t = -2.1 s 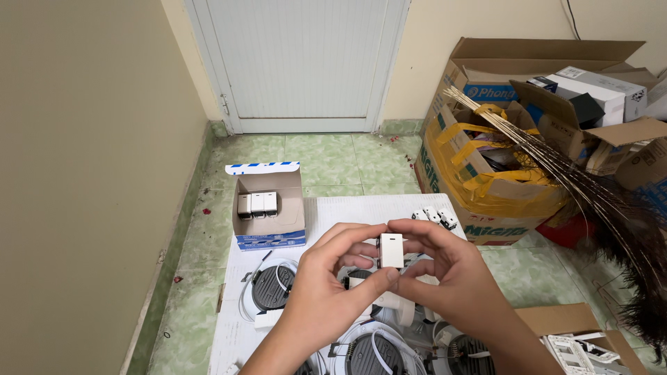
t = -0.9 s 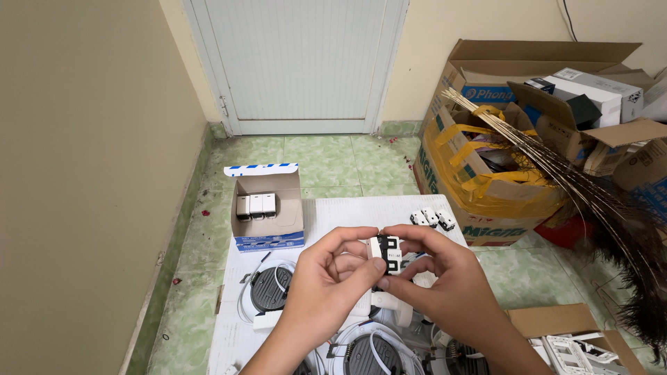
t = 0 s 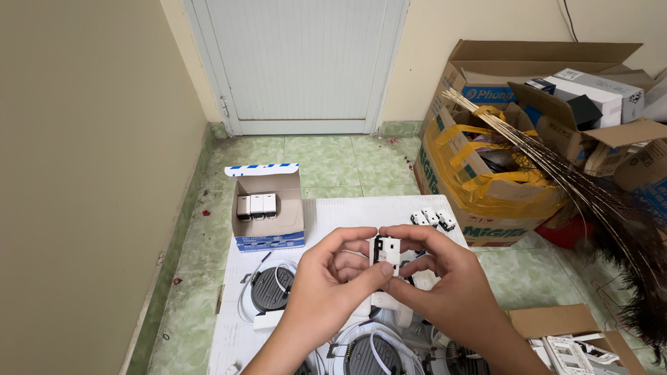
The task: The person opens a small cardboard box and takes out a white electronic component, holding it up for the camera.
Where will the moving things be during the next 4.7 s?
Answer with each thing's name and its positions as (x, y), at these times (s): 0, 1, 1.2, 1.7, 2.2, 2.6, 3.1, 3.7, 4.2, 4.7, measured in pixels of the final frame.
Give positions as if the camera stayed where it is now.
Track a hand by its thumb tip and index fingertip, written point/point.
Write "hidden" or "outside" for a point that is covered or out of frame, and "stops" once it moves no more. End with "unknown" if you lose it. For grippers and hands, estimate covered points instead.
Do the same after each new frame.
left hand: (388, 270)/(377, 235) (385, 266)/(377, 238) (380, 265)/(376, 239) (379, 266)/(380, 238) (369, 262)/(377, 249) (369, 256)/(384, 254) (369, 248)/(378, 263) (379, 272)/(377, 255) (369, 251)/(378, 261) (378, 274)/(377, 259)
right hand: (385, 277)/(382, 236) (383, 273)/(383, 233) (381, 279)/(384, 234) (382, 284)/(385, 236) (382, 281)/(385, 237) (381, 281)/(379, 239) (376, 288)/(372, 244) (375, 289)/(374, 241) (376, 294)/(375, 244) (377, 294)/(376, 244)

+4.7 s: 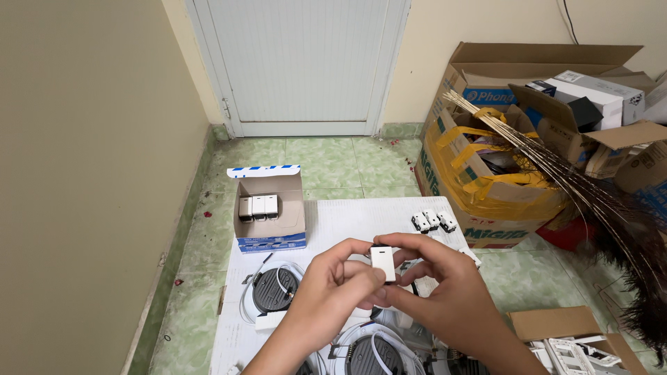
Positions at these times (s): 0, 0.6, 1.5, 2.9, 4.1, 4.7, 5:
white and black switch module: (382, 264) (383, 263) (274, 225) (286, 205) stops
white and black switch module: hidden hidden (402, 247) hidden (391, 238) (383, 246) (389, 252)
small blue and white cardboard box: (270, 214) (270, 214) (253, 212) (264, 211) (274, 211) stops
left hand: (380, 275)/(379, 260) (380, 274)/(382, 262) (236, 235)/(227, 235) (243, 226)/(234, 207) (345, 261)/(339, 259) (391, 269)/(381, 225) (389, 271)/(392, 230)
right hand: (379, 295)/(378, 245) (382, 292)/(379, 245) (276, 245)/(269, 213) (299, 179)/(305, 178) (402, 240)/(392, 222) (396, 283)/(400, 255) (404, 273)/(390, 244)

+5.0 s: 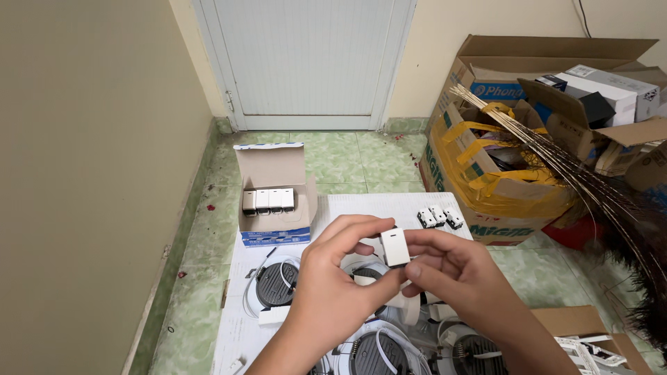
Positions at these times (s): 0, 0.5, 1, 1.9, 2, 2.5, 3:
white and black switch module: (394, 248) (404, 250) (404, 246) stops
left hand: (394, 268)/(397, 225) (400, 273)/(401, 218) (410, 268)/(405, 229) stops
right hand: (409, 270)/(395, 239) (410, 268)/(403, 233) (405, 274)/(403, 231) (416, 262)/(403, 222) (412, 267)/(403, 224) (419, 261)/(404, 231) (413, 264)/(408, 232)

